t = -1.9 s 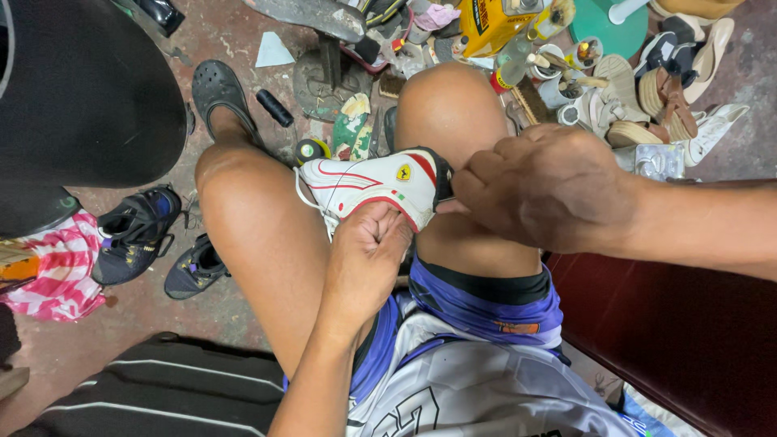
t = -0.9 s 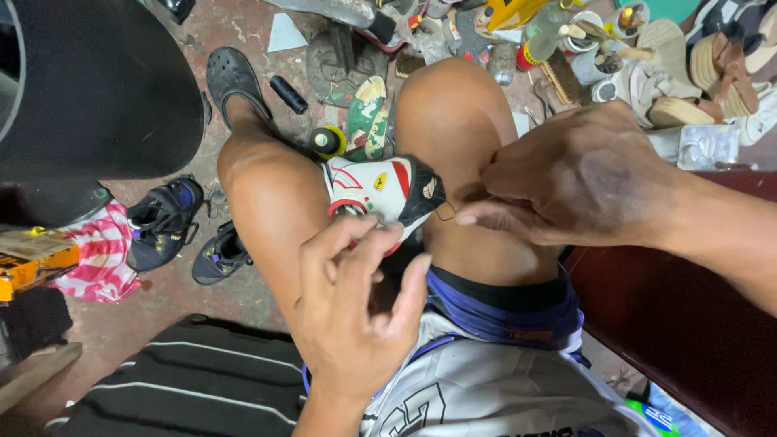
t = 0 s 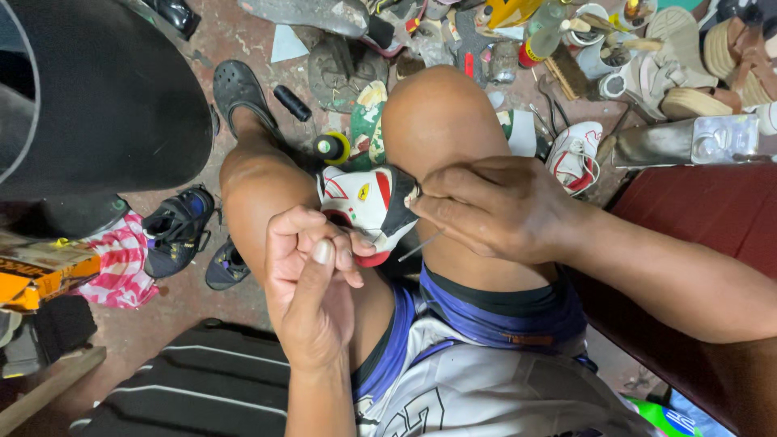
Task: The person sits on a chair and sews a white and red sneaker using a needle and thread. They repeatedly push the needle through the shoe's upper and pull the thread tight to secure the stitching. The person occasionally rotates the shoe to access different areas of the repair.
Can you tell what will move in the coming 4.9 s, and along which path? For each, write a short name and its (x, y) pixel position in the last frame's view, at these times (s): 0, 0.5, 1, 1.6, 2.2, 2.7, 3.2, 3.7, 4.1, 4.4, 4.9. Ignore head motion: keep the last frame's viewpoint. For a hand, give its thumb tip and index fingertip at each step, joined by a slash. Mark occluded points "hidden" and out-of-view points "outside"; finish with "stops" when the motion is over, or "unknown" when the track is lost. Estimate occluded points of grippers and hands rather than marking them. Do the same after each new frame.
white and red sneaker: (369, 206) (371, 200) (372, 205) (373, 195) (395, 212) (395, 212) (395, 212) (395, 218) (393, 219) (396, 215) (422, 206)
stitching awl needle: (420, 246) (441, 232) (428, 254) (389, 295) (478, 240) (471, 171) (474, 193) (477, 214) (479, 229) (478, 220) (527, 223)
black sewing thread: (362, 231) (347, 230) (358, 231) (342, 233) (430, 253) (505, 210) (526, 172) (578, 138) (558, 142) (552, 142) (614, 134)
left hand: (323, 245)/(318, 219) (331, 248)/(326, 220) (327, 247)/(321, 222) (329, 246)/(323, 222) (437, 272)/(378, 213) (462, 255)/(384, 190) (464, 259)/(389, 186) (458, 257)/(383, 180) (349, 253)/(353, 240) (421, 235)/(423, 232) (337, 265)/(323, 299)
right hand: (436, 220)/(416, 203) (444, 228)/(436, 206) (447, 226)/(420, 202) (416, 269)/(398, 238) (451, 277)/(441, 244) (498, 148)/(489, 129) (554, 152)/(541, 115) (478, 247)/(455, 203) (471, 263)/(436, 206) (444, 256)/(447, 201) (486, 234)/(502, 203)

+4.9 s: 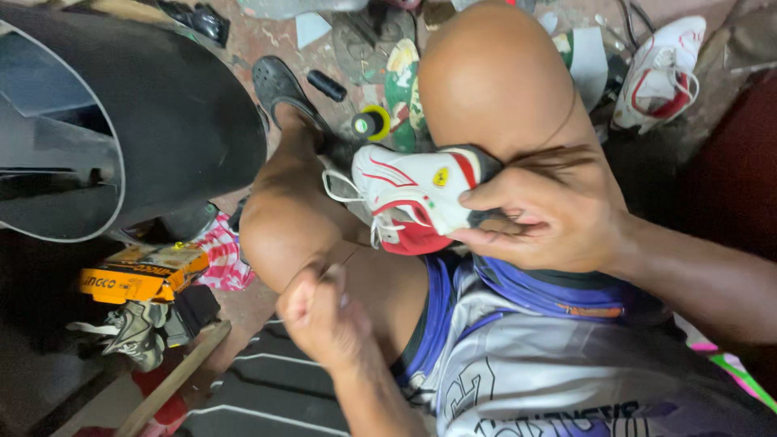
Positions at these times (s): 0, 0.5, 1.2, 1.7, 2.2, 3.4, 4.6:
white and red sneaker: (415, 194) (422, 183) (401, 206) (400, 223) (395, 211) (387, 206) (386, 197)
stitching awl needle: (507, 216) (532, 193) hidden hidden hidden (461, 185) (430, 233)
black sewing thread: (563, 121) (577, 113) (521, 126) (495, 108) stops
left hand: (329, 273)/(320, 306) (393, 251)/(394, 237) (409, 238)/(411, 223) (362, 230)/(362, 189) (376, 246)/(374, 186) (351, 233)/(355, 226) (391, 237)/(391, 240)
right hand: (464, 232)/(473, 198) (470, 228)/(486, 180) (424, 263)/(419, 201) (434, 264)/(413, 159) (420, 242)/(434, 172) (431, 208)/(450, 234) (463, 240)/(432, 223)

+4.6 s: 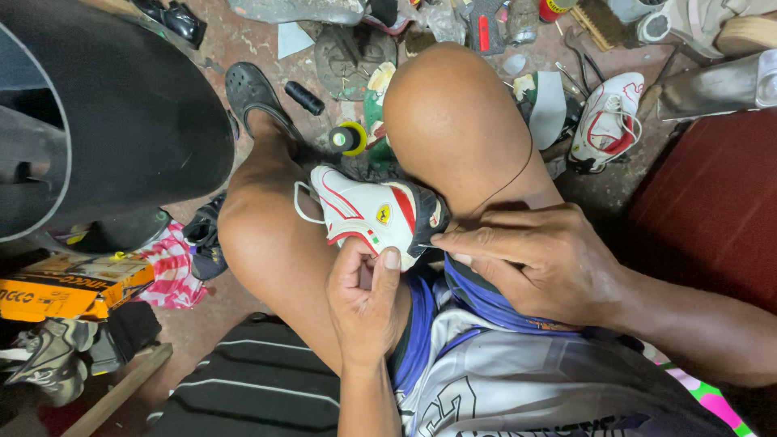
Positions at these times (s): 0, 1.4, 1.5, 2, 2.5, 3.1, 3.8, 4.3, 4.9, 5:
white and red sneaker: (379, 215) (345, 239) (346, 239) (338, 248) (345, 237) (350, 229) (356, 221) (362, 231) (380, 229) (378, 227)
stitching awl needle: (439, 248) hidden hidden hidden (451, 229) (453, 227) (422, 242) (417, 260) hidden hidden
black sewing thread: (510, 180) (510, 180) (510, 180) hidden hidden hidden (465, 219) hidden hidden hidden
left hand: (392, 252)/(392, 255) (391, 266)/(379, 275) (391, 266)/(381, 276) (377, 276)/(382, 274) (317, 337)/(313, 312) (407, 274)/(392, 255) (375, 252)/(395, 252) (405, 261)/(417, 240) (410, 261)/(428, 252) (410, 261)/(428, 255)
right hand: (470, 256)/(443, 238) (450, 289)/(432, 268) (440, 281)/(438, 271) (409, 286)/(413, 268) (450, 245)/(453, 233) (461, 246)/(454, 221) (439, 257)/(435, 237) (442, 272)/(435, 259) (473, 253)/(467, 220) (470, 250)/(462, 215)

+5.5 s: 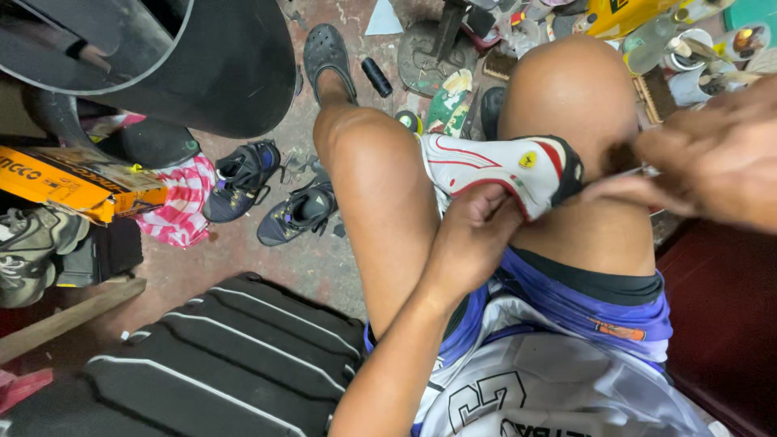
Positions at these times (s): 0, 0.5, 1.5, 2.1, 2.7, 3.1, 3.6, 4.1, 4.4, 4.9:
white and red sneaker: (503, 172) (496, 150) (496, 150) (496, 150) (496, 150) (503, 147) (502, 140) (542, 134) (545, 137) (535, 143)
stitching awl needle: hidden (671, 175) (636, 177) (605, 188) (580, 196) (596, 154) (580, 153) (668, 166) (675, 168) (652, 166)
black sewing thread: hidden (597, 158) (604, 161) (594, 115) (655, 85) (653, 93) (664, 99) (685, 102) (697, 104) (721, 108)
left hand: (523, 204)/(538, 197) (475, 217)/(472, 195) (539, 182)/(545, 120) (565, 199)/(531, 105) (575, 200)/(524, 96) (466, 181)/(470, 160) (471, 167)/(474, 190) (571, 187)/(567, 161) (561, 190)/(555, 172) (542, 185)/(521, 203)
right hand: (610, 196)/(656, 161) (626, 187)/(676, 167) (612, 199)/(609, 184) (686, 91)/(705, 86) (590, 199)/(571, 162) (568, 194)/(554, 123) (539, 184)/(560, 134) (599, 181)/(630, 134) (602, 180)/(632, 137) (578, 193)/(607, 149)

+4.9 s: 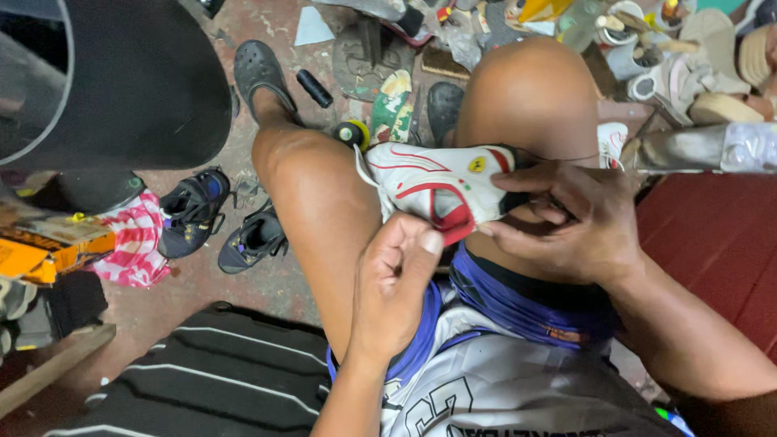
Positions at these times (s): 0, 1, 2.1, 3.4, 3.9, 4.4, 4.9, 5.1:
white and red sneaker: (439, 185) (425, 181) (468, 162) (421, 178) (414, 185) (422, 180) stops
stitching awl needle: (550, 198) (501, 203) (525, 200) (528, 175) (514, 177) (558, 192) (475, 219) (471, 219)
black sewing thread: (580, 159) (540, 156) (552, 157) hidden (535, 162) stops
left hand: (444, 236)/(427, 258) (435, 224)/(431, 235) (455, 209)/(454, 217) (417, 211)/(433, 203) (429, 229)/(435, 225) (411, 214)/(422, 194) (414, 213)/(426, 200) (414, 215)/(426, 201)
right hand: (490, 228)/(508, 183) (459, 229)/(469, 185) (486, 223)/(496, 176) (548, 164)/(549, 188) (480, 191)/(494, 210) (579, 153)/(534, 183) (508, 230)/(485, 207) (501, 230)/(476, 208)

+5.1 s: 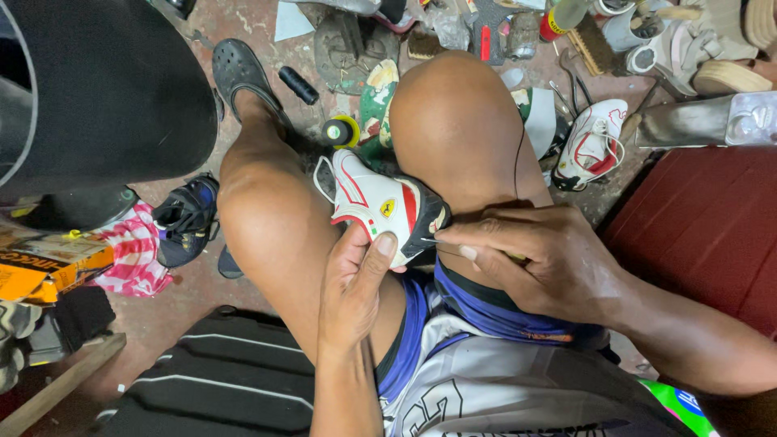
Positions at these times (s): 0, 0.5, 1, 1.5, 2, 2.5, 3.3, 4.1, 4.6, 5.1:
white and red sneaker: (386, 209) (376, 209) (354, 231) (362, 236) (361, 229) (346, 251) (369, 234) (364, 232) (367, 231) (374, 228)
stitching awl needle: (444, 243) (436, 246) hidden hidden hidden (465, 249) (477, 238) (428, 262) (457, 248) (489, 233)
black sewing thread: (517, 164) (517, 164) (517, 164) (517, 164) (517, 164) (302, 310) (477, 266) (468, 258) (471, 256) (473, 251)
left hand: (387, 239)/(401, 221) (395, 245)/(400, 237) (397, 270)/(381, 277) (406, 271)/(383, 284) (404, 253)/(387, 273) (271, 355)/(269, 345) (328, 300)/(358, 305) (396, 263)/(407, 277) (399, 269)/(402, 289) (389, 256)/(401, 249)
right hand: (476, 253)/(448, 231) (479, 257)/(446, 236) (457, 302)/(428, 273) (431, 300)/(444, 282) (415, 280)/(415, 252) (463, 258)/(462, 244) (474, 250)/(479, 231) (455, 274)/(456, 266) (441, 279)/(464, 251) (477, 255)/(549, 220)

